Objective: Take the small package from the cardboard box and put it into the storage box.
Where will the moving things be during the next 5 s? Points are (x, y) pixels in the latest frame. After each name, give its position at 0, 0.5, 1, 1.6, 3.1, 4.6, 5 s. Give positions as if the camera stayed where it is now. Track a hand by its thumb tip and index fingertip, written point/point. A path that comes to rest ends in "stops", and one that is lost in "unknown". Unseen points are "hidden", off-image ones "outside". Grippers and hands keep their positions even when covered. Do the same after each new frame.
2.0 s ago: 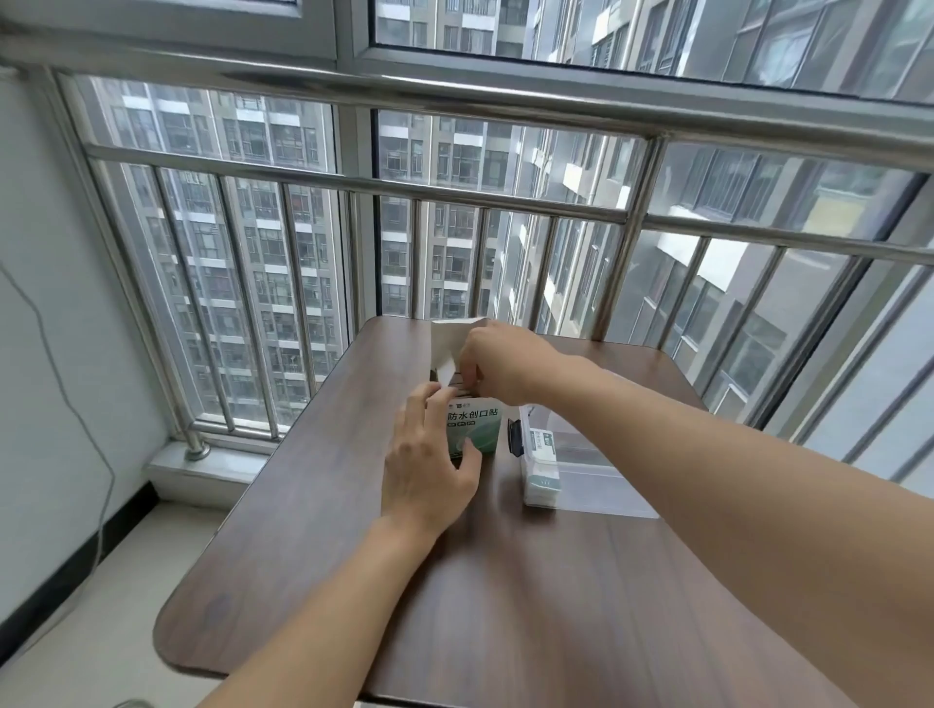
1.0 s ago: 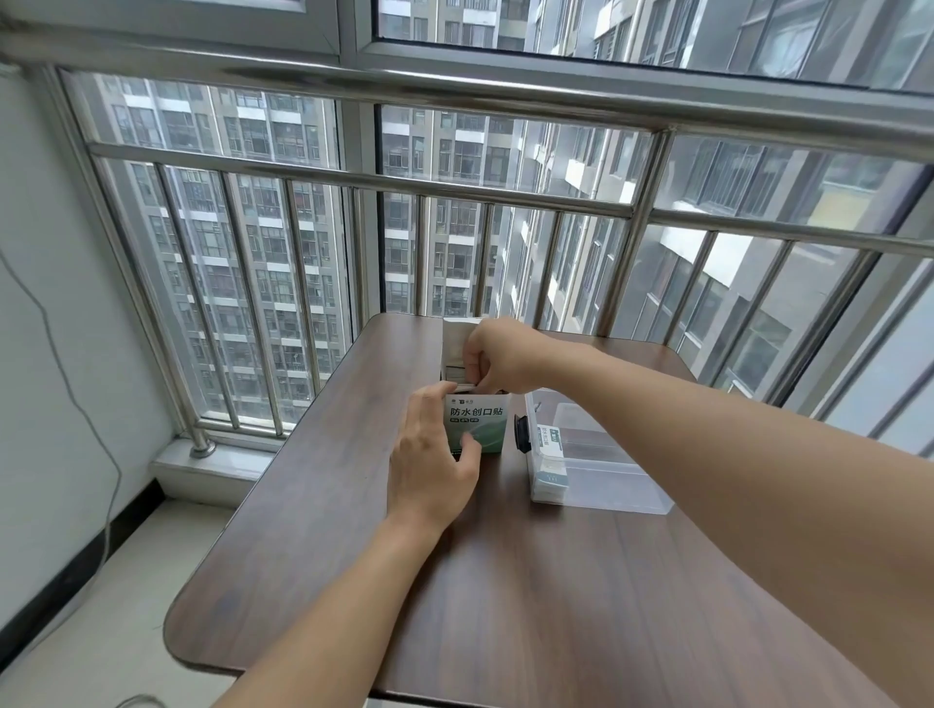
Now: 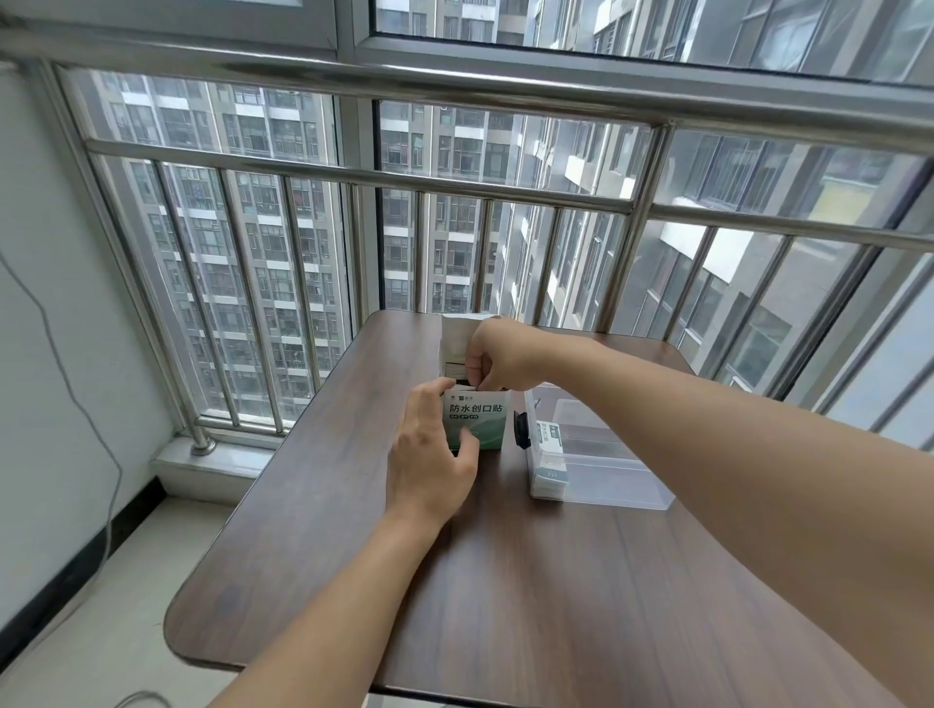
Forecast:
small stack of white and green bandage packets: hidden hidden hidden (485, 365) (587, 384) (580, 456) (575, 457)
left hand: (464, 433)/(451, 383) (465, 434)/(456, 389) (463, 433)/(456, 388) (466, 432)/(456, 379) (622, 383)/(606, 383) (557, 433)/(559, 428) (556, 433)/(558, 426)
right hand: (485, 382)/(477, 388) (480, 384)/(469, 381) (476, 385)/(472, 388) (490, 347)/(504, 344) (609, 341)/(592, 306) (583, 444)/(565, 437) (584, 449)/(564, 433)

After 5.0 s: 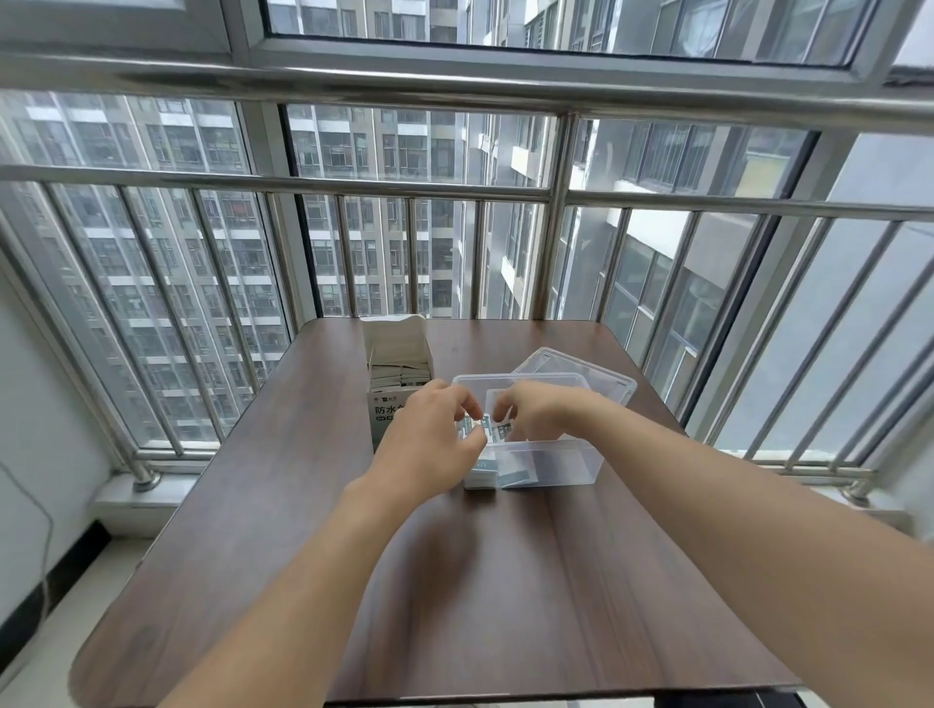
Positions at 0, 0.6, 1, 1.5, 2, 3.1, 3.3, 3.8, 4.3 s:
small stack of white and green bandage packets: hidden hidden hidden hidden hidden (410, 367) (418, 350) (444, 355) (489, 381)
left hand: (479, 424)/(481, 418) (482, 422)/(484, 414) (482, 420)/(483, 414) (434, 373)/(434, 371) (381, 380)/(366, 372) (380, 380)/(365, 375) (390, 375)/(362, 362) (446, 329)/(460, 345) (514, 340)/(527, 372)
right hand: (515, 436)/(497, 423) (515, 440)/(497, 416) (521, 432)/(505, 425) (487, 378)/(484, 377) (412, 370)/(400, 380) (410, 345)/(407, 347) (426, 319)/(427, 322) (452, 324)/(452, 322) (494, 352)/(483, 339)

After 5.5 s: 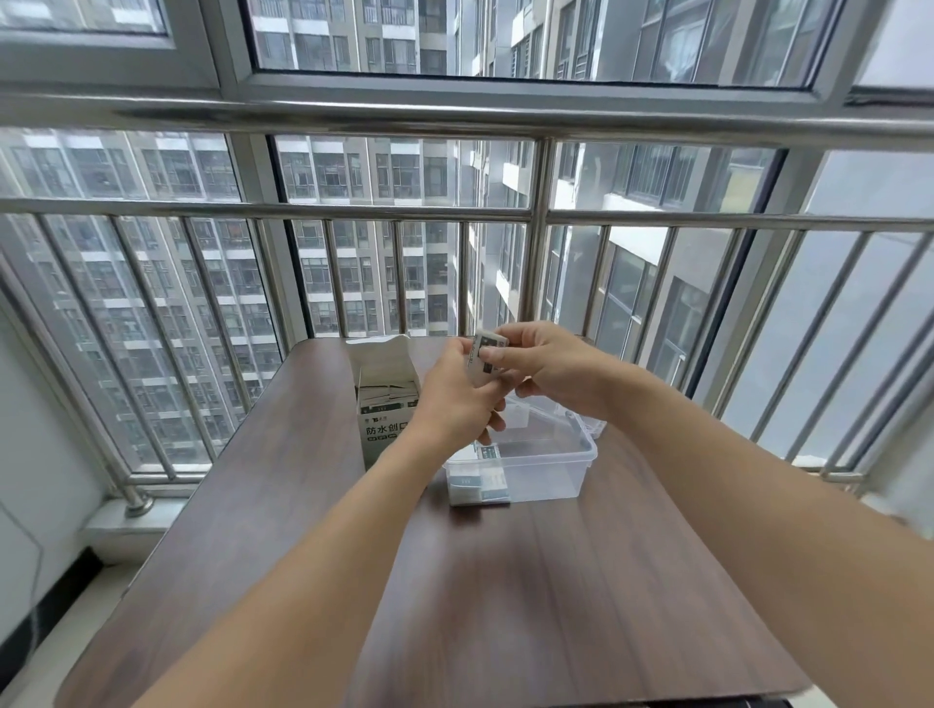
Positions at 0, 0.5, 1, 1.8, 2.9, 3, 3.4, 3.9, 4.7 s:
small stack of white and green bandage packets: (486, 369) (479, 372) (477, 371) (475, 373) (492, 457) stops
left hand: (519, 366)/(488, 352) (500, 380)/(482, 365) (496, 384)/(477, 353) (495, 394)/(459, 356) (478, 436)/(456, 474) (479, 438)/(457, 474) (479, 437)/(457, 475) (482, 436)/(459, 470) (368, 390)/(368, 364)
right hand: (480, 355)/(476, 366) (477, 362)/(468, 345) (480, 357)/(472, 360) (466, 390)/(461, 383) (499, 460)/(507, 463) (500, 462)/(507, 467) (495, 460)/(508, 457) (496, 460)/(508, 451) (440, 357)/(440, 354)

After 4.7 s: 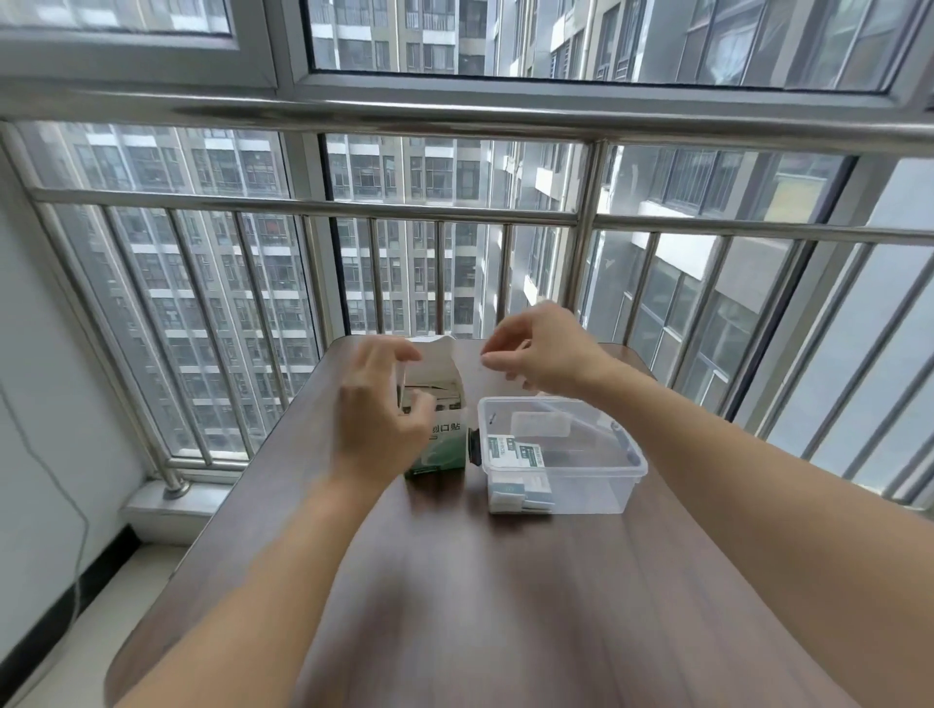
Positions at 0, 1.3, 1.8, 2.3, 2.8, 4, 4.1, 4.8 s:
small stack of white and green bandage packets: hidden hidden (430, 394) (446, 344) (505, 395) (560, 432) (552, 444) (531, 462)
left hand: (414, 391)/(416, 365) (428, 426)/(412, 381) (427, 424)/(411, 374) (419, 375)/(384, 352) (542, 374)/(545, 388) (505, 406)/(506, 410) (507, 428)/(505, 438) (519, 447)/(498, 476)
right hand: (487, 360)/(487, 357) (429, 397)/(419, 402) (432, 383)/(428, 382) (476, 316)/(476, 321) (510, 339)/(504, 334) (563, 428)/(559, 424) (553, 442)/(546, 429) (524, 460)/(526, 438)

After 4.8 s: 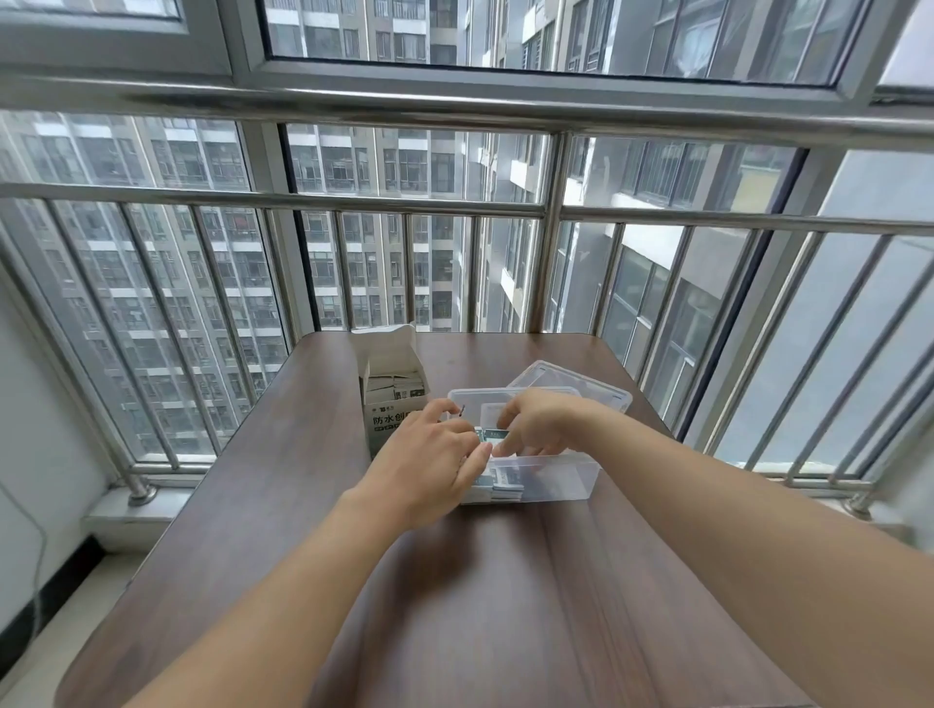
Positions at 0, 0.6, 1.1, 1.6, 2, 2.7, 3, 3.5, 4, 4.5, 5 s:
loose bunch of white and green bandage packets: hidden hidden hidden hidden hidden hidden (401, 383) (409, 348) (440, 347) (486, 366) (482, 360)
left hand: (485, 438)/(467, 467) (489, 441)/(464, 465) (467, 408)/(466, 422) (390, 393)/(354, 363) (389, 426)/(377, 367) (389, 424)/(380, 368) (393, 426)/(377, 370) (400, 332)/(355, 291) (452, 340)/(470, 353) (506, 389)/(505, 378) (506, 358)/(511, 376)
right hand: (492, 450)/(495, 428) (496, 442)/(512, 443) (508, 426)/(520, 422) (407, 360)/(404, 376) (419, 375)/(399, 396) (396, 386)/(393, 393) (400, 366)/(397, 368) (417, 307)/(417, 311) (450, 328)/(453, 322) (492, 360)/(493, 364) (487, 336)/(473, 333)

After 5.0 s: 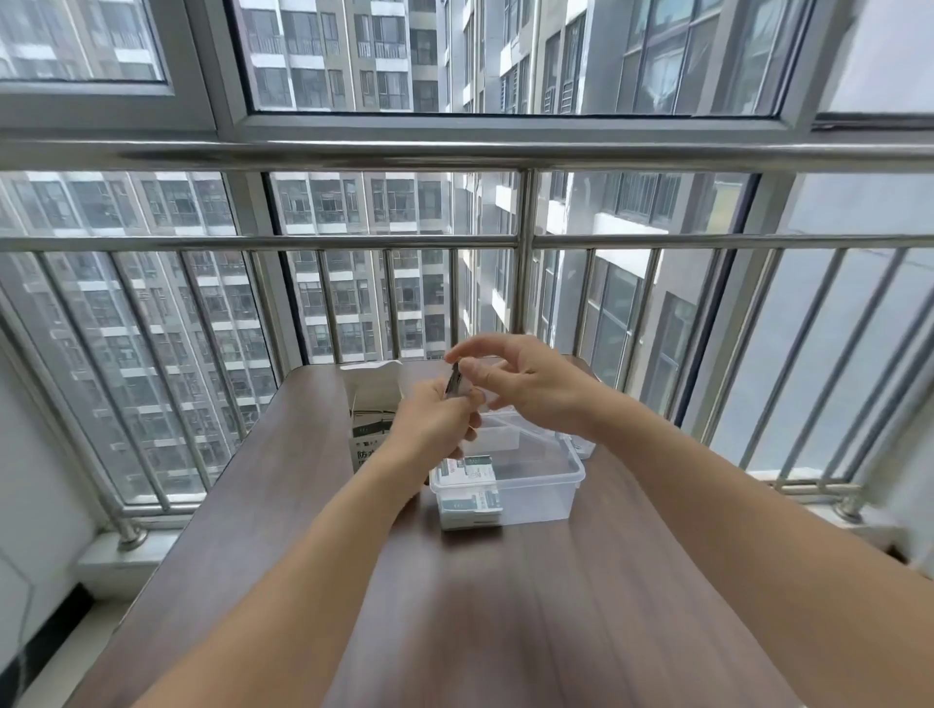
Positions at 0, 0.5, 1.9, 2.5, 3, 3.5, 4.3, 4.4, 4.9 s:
loose bunch of white and green bandage packets: (455, 390) (477, 402) (452, 403) (463, 399) (456, 403) (456, 410) (455, 409) (454, 413) (450, 422)
left hand: (479, 386)/(484, 403) (497, 425)/(483, 411) (446, 381)/(473, 391) (477, 398)/(472, 393) (469, 407)/(466, 400) (467, 411)/(473, 407) (469, 404)/(476, 415) (471, 407)/(473, 416) (455, 404)/(483, 425)
right hand: (457, 367)/(445, 365) (487, 401)/(482, 399) (473, 396)/(467, 384) (479, 392)/(481, 383) (482, 399)/(478, 391) (477, 405)/(473, 379) (482, 401)/(480, 386) (479, 400)/(478, 388) (480, 405)/(468, 387)

